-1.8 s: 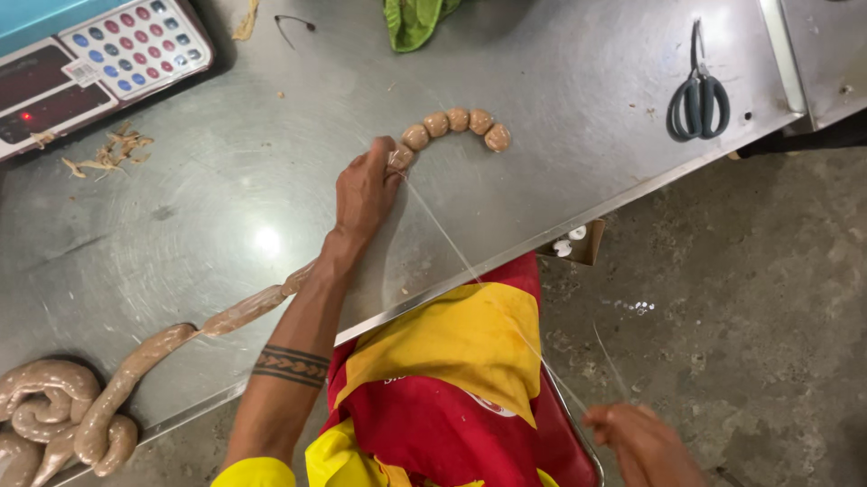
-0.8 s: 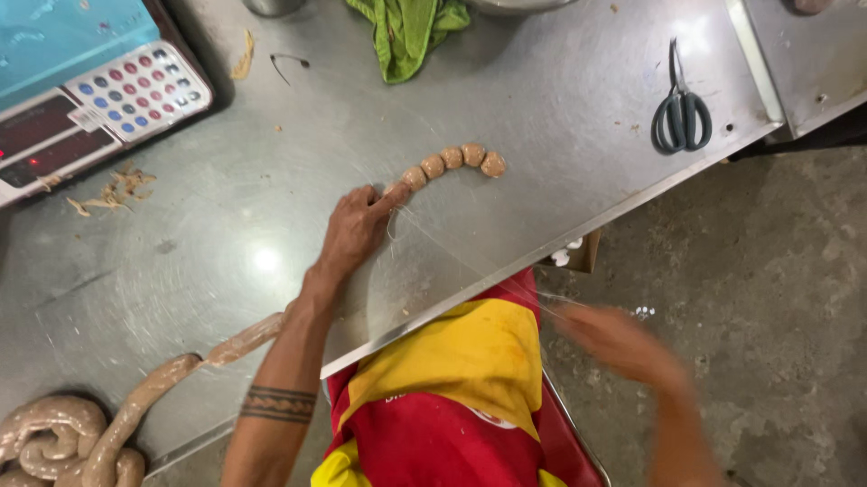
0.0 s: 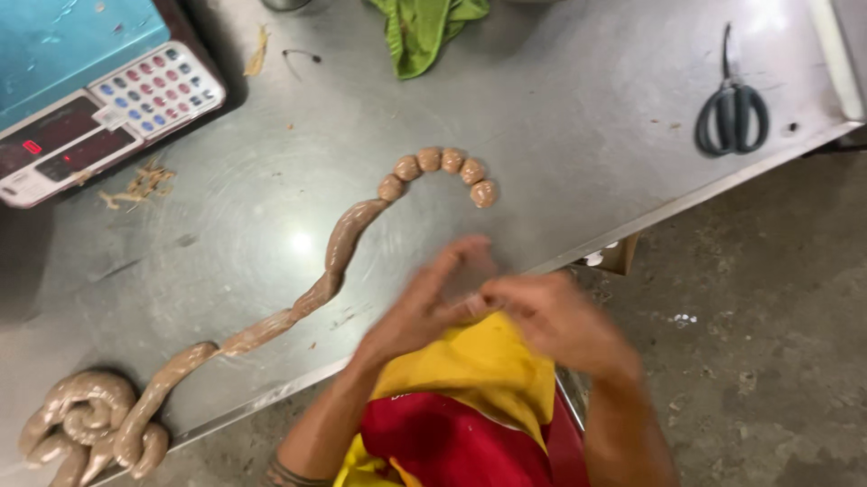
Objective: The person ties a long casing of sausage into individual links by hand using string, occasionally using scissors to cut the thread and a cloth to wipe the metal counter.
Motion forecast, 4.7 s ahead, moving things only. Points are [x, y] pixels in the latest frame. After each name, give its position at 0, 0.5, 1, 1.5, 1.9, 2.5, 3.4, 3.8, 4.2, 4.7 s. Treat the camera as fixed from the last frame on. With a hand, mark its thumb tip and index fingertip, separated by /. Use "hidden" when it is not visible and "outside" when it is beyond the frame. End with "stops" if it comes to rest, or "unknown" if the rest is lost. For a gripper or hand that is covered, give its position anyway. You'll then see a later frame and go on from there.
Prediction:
long stuffed sausage casing: [278, 325] [223, 333] [243, 332] [241, 334] [246, 333] [241, 321] [232, 323] [238, 332] [224, 334] [215, 327]
white tying string: [440, 250] [511, 242] [498, 254] [522, 275] [554, 276] [520, 226] [620, 349] [521, 220] [415, 263] [558, 242]
left hand: [481, 301]/[479, 247] [376, 193]/[371, 184] [383, 209]/[394, 192] [377, 198]/[389, 189] [373, 199]/[379, 191] [369, 211]/[366, 213] [380, 235]/[374, 200] [378, 201]/[367, 179] [440, 310]/[447, 271] [373, 184]/[369, 178]
right hand: [497, 304]/[483, 301] [667, 337]/[655, 325] [557, 358]/[548, 347] [656, 384]/[642, 367] [730, 406]/[724, 386] [421, 196]/[408, 170] [702, 390]/[689, 367] [454, 180]/[491, 139] [479, 318]/[466, 313] [727, 317]/[715, 314]

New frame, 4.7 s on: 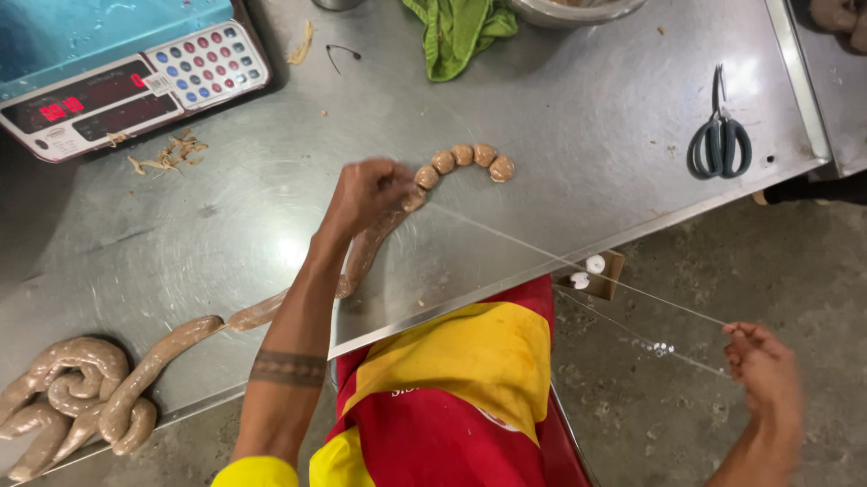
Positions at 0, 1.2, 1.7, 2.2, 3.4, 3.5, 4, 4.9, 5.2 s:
long stuffed sausage casing: [260, 313] [268, 308] [272, 318] [274, 322] [263, 312] [268, 325] [289, 320] [263, 316] [259, 312]
white tying string: [569, 262] [548, 239] [586, 252] [536, 260] [478, 291] [548, 309] [570, 233] [620, 287] [532, 223]
left hand: [410, 192]/[406, 187] [426, 201]/[430, 186] [423, 212]/[420, 177] [423, 218]/[407, 176] [435, 232]/[449, 223] [434, 232]/[444, 225] [413, 213]/[401, 211] [419, 209]/[440, 183] [426, 204]/[407, 159]
right hand: [730, 337]/[719, 334] [618, 334]/[635, 307] [782, 379]/[836, 345] [436, 273]/[420, 212] [719, 420]/[698, 407] [706, 401]/[699, 399] [485, 198]/[503, 159] [823, 433]/[857, 439] [593, 216]/[607, 200]

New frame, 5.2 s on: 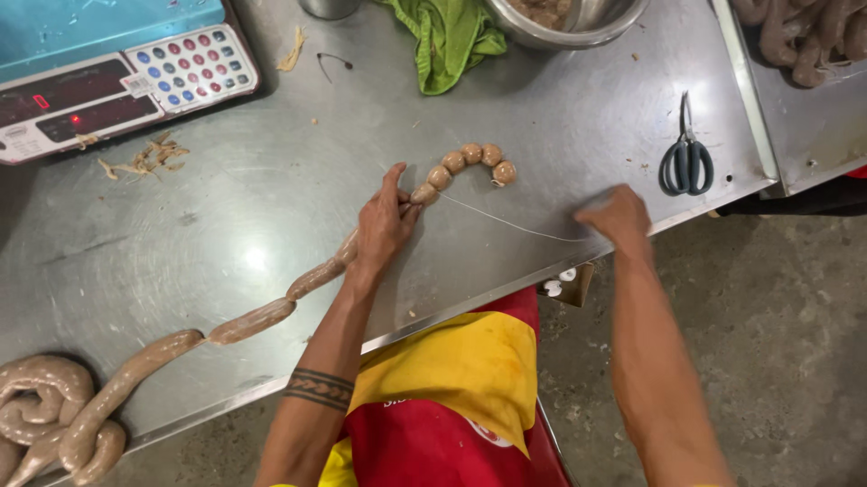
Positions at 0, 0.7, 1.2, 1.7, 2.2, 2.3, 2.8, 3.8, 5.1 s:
long stuffed sausage casing: [257, 319] [278, 322] [271, 320] [270, 332] [266, 324] [259, 323] [266, 333] [262, 335] [262, 345]
white tying string: [518, 226] [534, 300] [548, 280] [554, 246] [551, 309] [531, 285] [542, 255] [491, 252] [485, 228]
left hand: [419, 208]/[402, 163] [421, 221]/[440, 201] [427, 226]/[440, 217] [425, 232]/[417, 181] [433, 233]/[441, 223] [429, 234]/[439, 224] [409, 192]/[402, 179] [420, 236]/[388, 208] [237, 374]/[231, 371]
right hand: [575, 218]/[586, 203] [680, 422]/[666, 414] [680, 384]/[693, 381] [444, 183]/[456, 179] [672, 451]/[655, 429] [684, 400]/[692, 388] [460, 206]/[457, 201] [529, 232]/[552, 201] [580, 287]/[595, 263]

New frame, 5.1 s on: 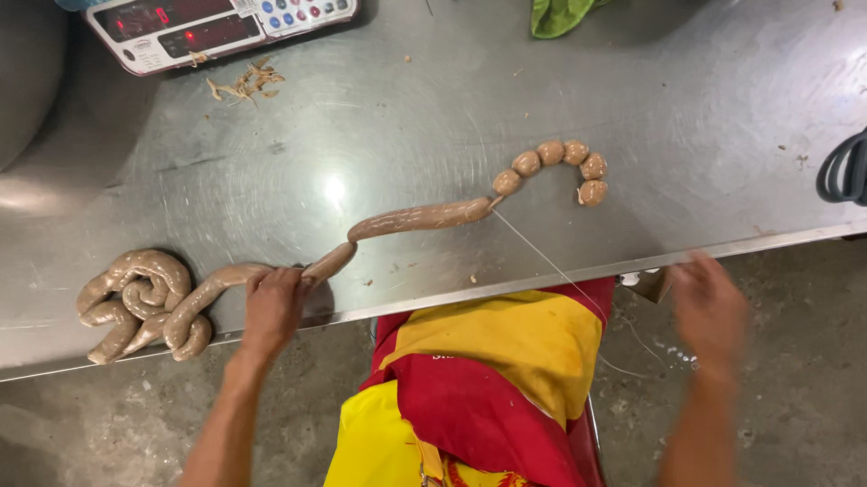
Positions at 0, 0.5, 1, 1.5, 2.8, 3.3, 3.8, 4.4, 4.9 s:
long stuffed sausage casing: [332, 261] [308, 183] [383, 142] [379, 146] [326, 228] [324, 231] [322, 229] [375, 164] [373, 162]
white tying string: [562, 273] [562, 273] [562, 273] [562, 273] [562, 273] [562, 273] [562, 273] [562, 273] [564, 142]
small black bent pricking pin: outside outside outside outside [411, 95] [422, 132] [430, 14] outside outside
left hand: [307, 281]/[301, 277] [256, 197]/[255, 215] [584, 111]/[571, 51] [411, 183]/[377, 152] [397, 160]/[388, 131] [395, 166]/[389, 147] [388, 183]/[364, 154] [368, 196]/[359, 182] [475, 133]/[488, 92]
right hand: [675, 285]/[702, 263] [662, 85]/[661, 55] [696, 75]/[695, 47] [691, 79]/[697, 44] [418, 98]/[408, 86] [420, 140]/[419, 140] [423, 24]/[424, 26] [376, 127]/[368, 84] [612, 198]/[627, 193]

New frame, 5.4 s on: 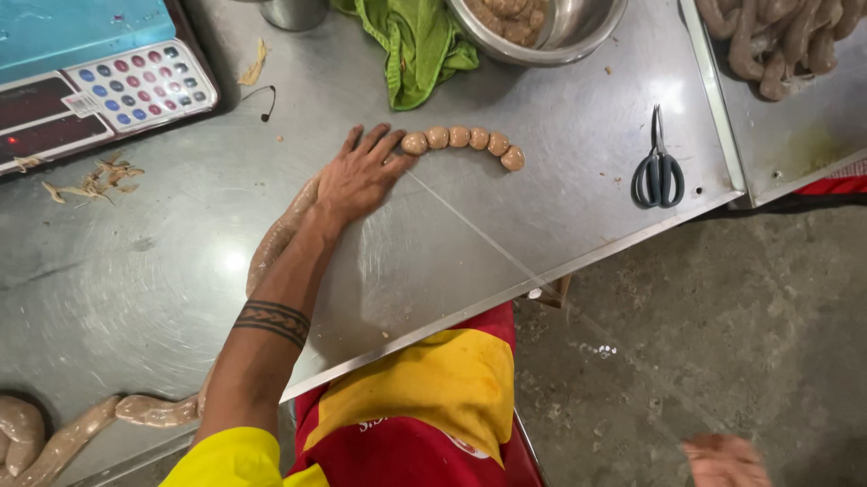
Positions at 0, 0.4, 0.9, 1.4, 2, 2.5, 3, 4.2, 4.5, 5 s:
long stuffed sausage casing: [264, 257] [271, 267] [267, 289] [376, 189] [268, 303] [358, 214] [347, 230] [347, 215] [338, 222] [344, 217]
white tying string: [522, 266] [488, 216] [457, 291] [542, 278] [413, 298] [465, 294] [477, 264] [478, 325] [444, 317] [453, 316]
left hand: [390, 177]/[409, 158] [380, 196]/[375, 142] [370, 190]/[365, 175] [361, 222]/[384, 202] [347, 206]/[339, 189] [350, 238]/[364, 226] [343, 240]/[321, 195] [345, 242]/[352, 236] [341, 237]/[348, 234] [343, 242]/[356, 235]
right hand: [696, 450]/[681, 429] [545, 208]/[569, 190] [545, 399]/[535, 385] [700, 369]/[725, 349] [443, 353]/[447, 334] [653, 411]/[643, 423] [388, 206]/[384, 198] [639, 475]/[619, 459] [632, 466]/[625, 467] [627, 386]/[643, 375]

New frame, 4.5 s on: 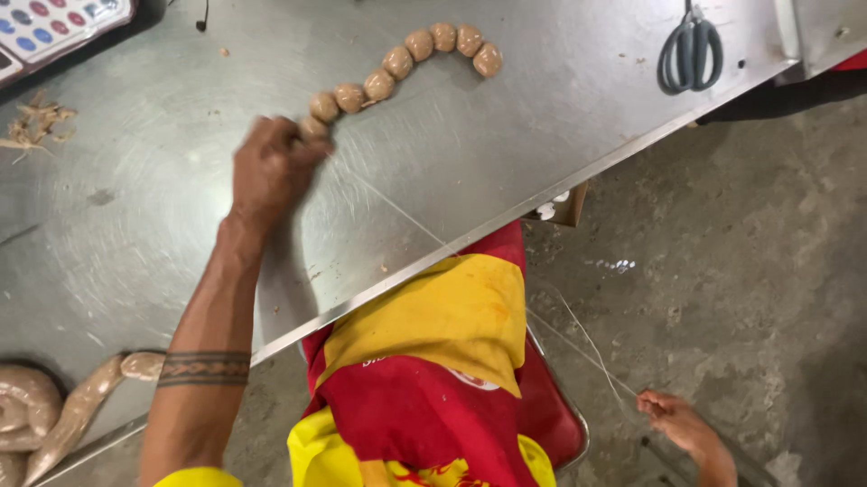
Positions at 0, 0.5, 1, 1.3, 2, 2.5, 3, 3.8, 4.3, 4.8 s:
long stuffed sausage casing: [313, 129] [320, 123] [309, 126] [307, 131] [207, 310] [204, 324] [280, 161] [219, 322] [159, 351] [201, 333]
white tying string: [447, 246] [454, 244] [479, 200] [448, 257] [445, 155] [461, 262] [465, 241] [474, 194] [427, 258] [427, 153]
left hand: [318, 147]/[325, 142] [322, 153]/[335, 145] [310, 154]/[322, 145] [307, 162]/[319, 150] [299, 163]/[262, 108] [279, 156]/[265, 138] [290, 189]/[305, 177] [280, 191]/[235, 157] [277, 194]/[286, 179] [276, 222]/[215, 177]
right hand: [632, 395]/[625, 396] [634, 316]/[653, 305] [634, 265]/[643, 248] [638, 405]/[631, 405] [474, 87]/[491, 68] [627, 349]/[618, 364] unknown

